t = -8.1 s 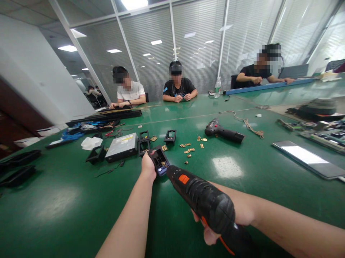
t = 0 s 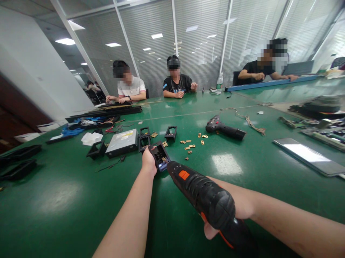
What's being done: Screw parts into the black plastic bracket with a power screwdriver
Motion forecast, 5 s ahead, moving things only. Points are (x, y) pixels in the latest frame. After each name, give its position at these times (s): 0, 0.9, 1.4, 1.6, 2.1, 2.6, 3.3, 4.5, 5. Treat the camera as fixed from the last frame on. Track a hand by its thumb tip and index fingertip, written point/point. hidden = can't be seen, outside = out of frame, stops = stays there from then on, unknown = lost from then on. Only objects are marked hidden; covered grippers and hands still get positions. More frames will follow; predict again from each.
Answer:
black and orange power screwdriver: (205, 199) (215, 173) (219, 161) (218, 163) (218, 161) (216, 160) (212, 164) (210, 169) (212, 165)
right hand: (208, 255)/(203, 231) (206, 198)/(206, 189) (214, 186)/(211, 176) (213, 188)/(209, 177) (212, 186)/(207, 175) (207, 176)/(202, 159) (205, 182)/(195, 148) (202, 194)/(205, 183) (205, 190)/(195, 175)

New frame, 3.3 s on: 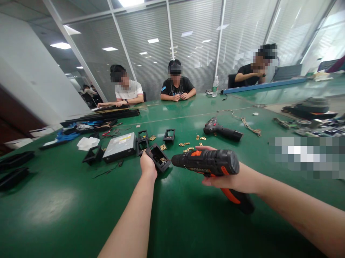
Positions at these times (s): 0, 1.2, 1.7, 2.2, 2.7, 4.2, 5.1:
black and orange power screwdriver: (212, 166) (210, 172) (212, 168) (210, 172) (210, 174) (211, 176) (197, 202)
left hand: (149, 150)/(152, 150) (151, 149)/(151, 148) (152, 149)/(151, 147) (146, 145)/(153, 149) (159, 145)/(155, 149) (152, 144)/(153, 150) (152, 143)/(157, 150)
right hand: (205, 185)/(195, 151) (203, 197)/(206, 186) (207, 193)/(196, 178) (206, 196)/(209, 187) (204, 200)/(211, 188) (204, 206)/(202, 193) (196, 255)/(188, 218)

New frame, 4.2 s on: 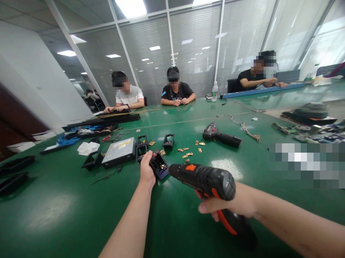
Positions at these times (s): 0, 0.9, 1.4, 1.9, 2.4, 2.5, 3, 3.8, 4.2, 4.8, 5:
black and orange power screwdriver: (209, 184) (195, 212) (202, 208) (201, 211) (199, 214) (198, 215) (196, 216) (195, 217) stops
right hand: (201, 217)/(199, 202) outside/(185, 229) outside/(181, 224) unknown

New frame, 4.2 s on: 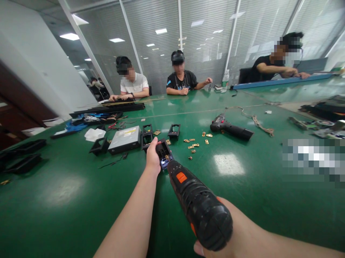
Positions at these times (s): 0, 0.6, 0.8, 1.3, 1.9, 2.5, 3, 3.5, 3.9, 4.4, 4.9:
black and orange power screwdriver: (200, 205) (199, 205) (199, 205) (199, 205) (199, 205) (197, 205) (196, 205) (196, 205) (196, 205) (197, 205) (192, 208)
right hand: (193, 255)/(183, 215) (196, 257)/(181, 214) (196, 257)/(181, 213) outside/(180, 213) (196, 256)/(183, 216) (195, 257)/(183, 217) outside/(181, 214) outside/(181, 214) outside/(181, 213) outside/(192, 223) (225, 251)/(197, 224)

